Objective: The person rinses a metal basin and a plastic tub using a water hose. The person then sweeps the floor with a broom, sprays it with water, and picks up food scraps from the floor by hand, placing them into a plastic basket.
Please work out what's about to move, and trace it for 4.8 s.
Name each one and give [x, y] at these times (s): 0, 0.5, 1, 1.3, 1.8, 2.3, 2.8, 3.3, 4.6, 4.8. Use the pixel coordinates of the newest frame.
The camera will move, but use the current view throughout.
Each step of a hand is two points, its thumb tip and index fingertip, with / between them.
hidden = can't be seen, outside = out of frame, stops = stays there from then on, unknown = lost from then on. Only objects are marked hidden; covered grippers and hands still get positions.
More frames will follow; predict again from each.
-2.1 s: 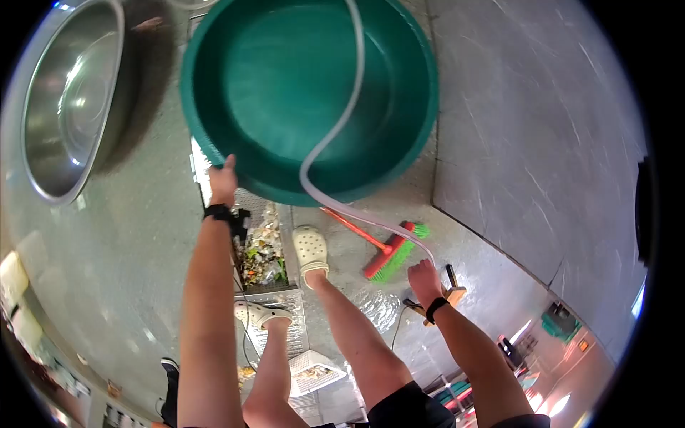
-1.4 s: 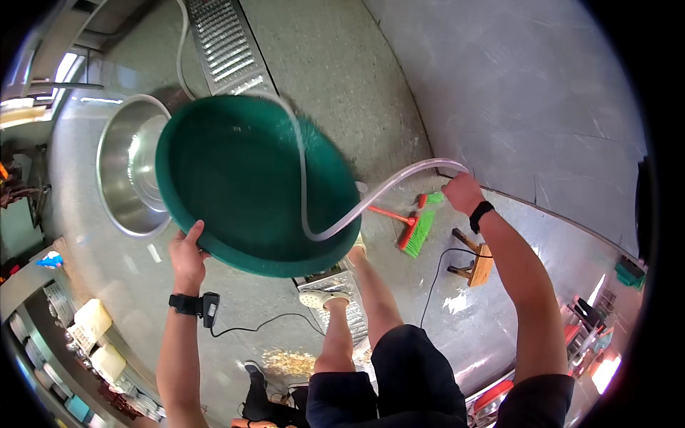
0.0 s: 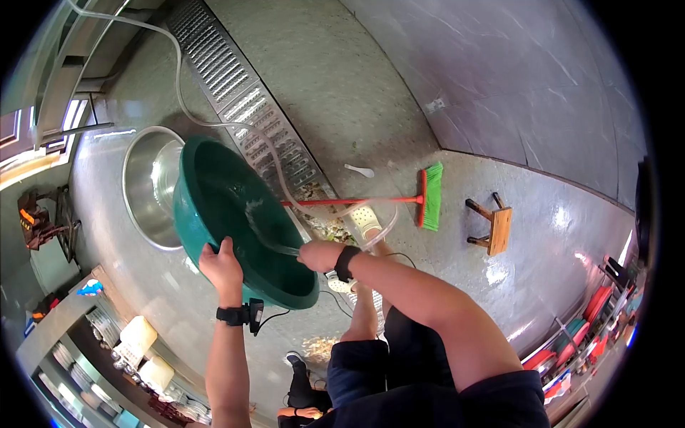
green plastic tub: [241, 221] [238, 229] [238, 230] [234, 237] [236, 280] [242, 283] [243, 286] [242, 292] [176, 228] [170, 207]
translucent water hose: [274, 156] [257, 164] [257, 164] [256, 161] [260, 172] [264, 182] [263, 184] [263, 186] [247, 155] [244, 150]
left hand: [226, 239]/[225, 245] [221, 258]/[222, 264] [222, 261]/[221, 275] [202, 279]/[203, 287] [205, 315]/[207, 324] [228, 300]/[229, 309] [229, 306]/[231, 315] [230, 316]/[231, 323] [154, 297]/[161, 292] [177, 276]/[179, 271]
right hand: [301, 262]/[309, 264] [280, 256]/[288, 258] [305, 247]/[309, 248] [344, 245]/[345, 241] [375, 223]/[376, 211] [376, 226]/[374, 213] [377, 237]/[375, 221] [378, 242]/[380, 233] [378, 231]/[381, 228] [379, 228]/[382, 225]

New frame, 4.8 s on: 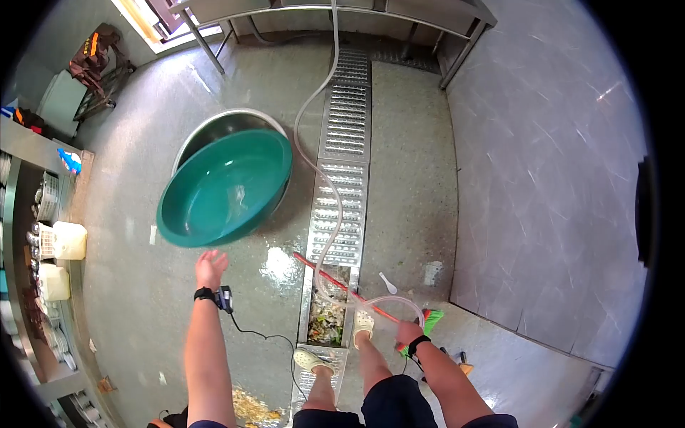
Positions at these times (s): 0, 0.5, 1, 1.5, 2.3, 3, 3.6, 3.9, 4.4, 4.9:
green plastic tub: [225, 188] [241, 166] stops
translucent water hose: [339, 209] [336, 221] [323, 259] [369, 276] [412, 233] [383, 232] [403, 245] [397, 240] [373, 233] [364, 290]
white soup spoon: [389, 284] [389, 284] [389, 284] [389, 284] [389, 284] [382, 287] [390, 365] [356, 380] [292, 401] [226, 411]
left hand: [208, 253]/[210, 250] [326, 351]/[324, 345] [345, 378]/[346, 373] [321, 369]/[322, 378] [401, 284]/[398, 292] [401, 261]/[394, 262] [423, 305]/[417, 300] [397, 304]/[389, 298] [355, 325]/[345, 319] [392, 346]/[387, 340]
right hand: [399, 331]/[401, 331] [365, 334]/[370, 330] [320, 355]/[322, 352] [297, 393]/[296, 385] [405, 315]/[404, 312] [387, 294]/[388, 293] [394, 372]/[396, 371] [370, 408]/[369, 408] outside [223, 421]/[223, 422]

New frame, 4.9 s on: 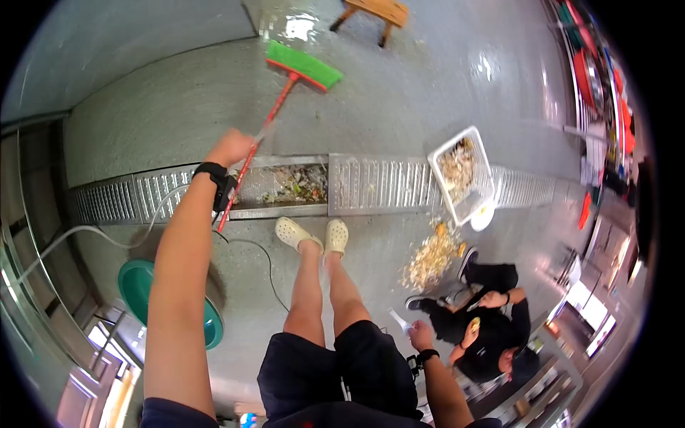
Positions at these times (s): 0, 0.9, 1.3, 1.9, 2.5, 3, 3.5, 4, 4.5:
translucent water hose: [144, 238] [187, 226] [163, 249] [155, 327] [159, 360] [162, 332] [167, 314] [110, 332] [168, 398]
white soup spoon: [400, 321] [394, 338] [377, 353] [396, 335] [403, 320] [395, 333] [388, 337] [395, 331] [374, 323]
left hand: [249, 142]/[244, 150] [279, 288]/[275, 294] [241, 372]/[245, 379] [176, 398]/[186, 401] [234, 363]/[249, 368] [260, 330]/[257, 325] [97, 348]/[104, 341] [140, 282]/[151, 287] [77, 376]/[100, 371]
right hand: [411, 330]/[413, 328] [400, 347]/[401, 346] [384, 360]/[386, 359] [406, 340]/[408, 338] [415, 326]/[416, 322] [404, 339]/[407, 336] [397, 344]/[399, 341] [404, 338]/[407, 335] [388, 329]/[389, 325]

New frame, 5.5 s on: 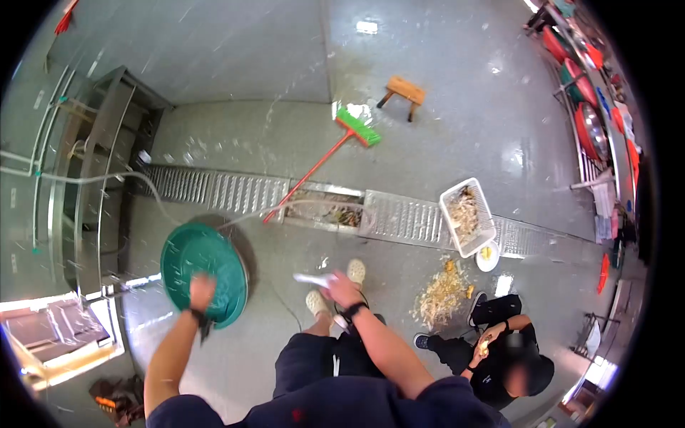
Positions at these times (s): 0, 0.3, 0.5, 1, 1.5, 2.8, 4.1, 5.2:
translucent water hose: [230, 223] [230, 223] [230, 223] [230, 223] [230, 223] [311, 191] [247, 198] [251, 203]
white soup spoon: [314, 280] [372, 316] [364, 324] [379, 319] [386, 301] [319, 222] [248, 254] [239, 256]
left hand: [213, 284]/[210, 279] [245, 342]/[237, 340] [263, 320]/[258, 314] [285, 309]/[283, 296] [354, 244]/[354, 241] [367, 218]/[364, 214] [243, 211]/[245, 214] [241, 212]/[240, 215]
right hand: [327, 286]/[330, 282] [379, 320]/[377, 325] [370, 330]/[370, 335] [389, 321]/[389, 322] [393, 307]/[391, 308] [331, 232]/[332, 223] [260, 253]/[256, 254] [251, 258]/[248, 258]

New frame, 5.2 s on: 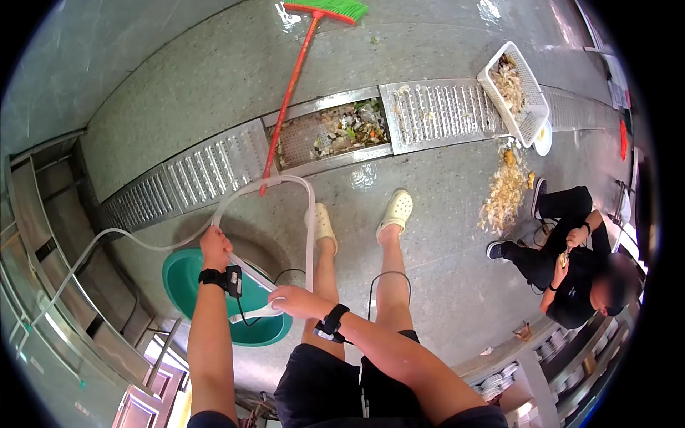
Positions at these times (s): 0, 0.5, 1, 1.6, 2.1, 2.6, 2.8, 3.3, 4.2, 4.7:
translucent water hose: [223, 209] [227, 208] [233, 203] [271, 182] [276, 185] [283, 183] [282, 183] [277, 184] [269, 187] [269, 188]
white soup spoon: [257, 312] [238, 298] [226, 286] [286, 304] [346, 266] [346, 263] [341, 264] [335, 262] [338, 261] [341, 260]
left hand: [218, 226]/[219, 232] [188, 218]/[190, 221] [175, 194]/[178, 201] [254, 201]/[256, 207] [312, 181]/[308, 188] [294, 194]/[295, 202] [291, 191]/[295, 198] [291, 190]/[296, 195] [293, 191]/[301, 195] [298, 188]/[305, 194]
right hand: [276, 306]/[271, 303] [258, 290]/[253, 290] [246, 279]/[242, 278] [306, 303]/[298, 302] [362, 269]/[356, 270] [361, 265]/[353, 264] [356, 265]/[348, 263] [351, 264]/[343, 262] [353, 261]/[348, 261] [355, 264]/[350, 260]

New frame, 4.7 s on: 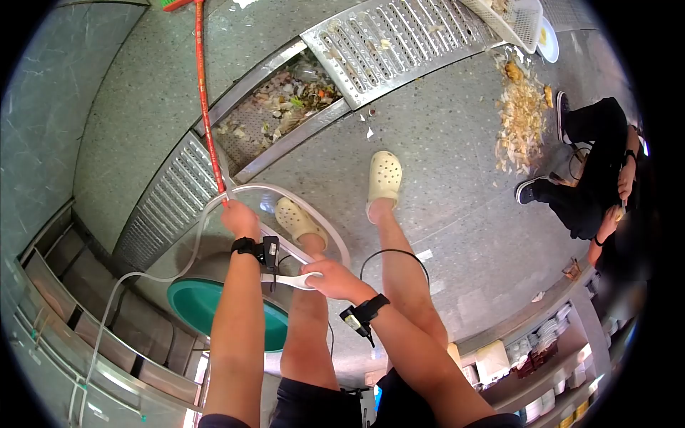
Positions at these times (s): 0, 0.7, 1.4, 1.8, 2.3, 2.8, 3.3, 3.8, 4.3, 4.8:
translucent water hose: [208, 209] [194, 216] [149, 255] [142, 262] [135, 270] [146, 262] [161, 227] [164, 218] [171, 207] [172, 214]
white soup spoon: [292, 280] [280, 288] [225, 292] [194, 278] [181, 272] [190, 262] [217, 273] [247, 268] [267, 231] [263, 248]
left hand: [231, 201]/[242, 205] [222, 219]/[227, 224] [164, 219]/[172, 227] [148, 194]/[158, 204] [147, 182]/[154, 193] [179, 172]/[183, 176] [195, 187]/[205, 197] [207, 183]/[218, 189] [219, 176]/[223, 178] [217, 180]/[223, 183]
right hand: [311, 282]/[306, 277] [296, 286]/[294, 283] [234, 286]/[237, 283] [200, 274]/[205, 272] [189, 266]/[193, 265] [197, 260]/[199, 260] [227, 269]/[231, 271] [258, 262]/[261, 263] [280, 224]/[283, 222] [275, 242]/[277, 241]

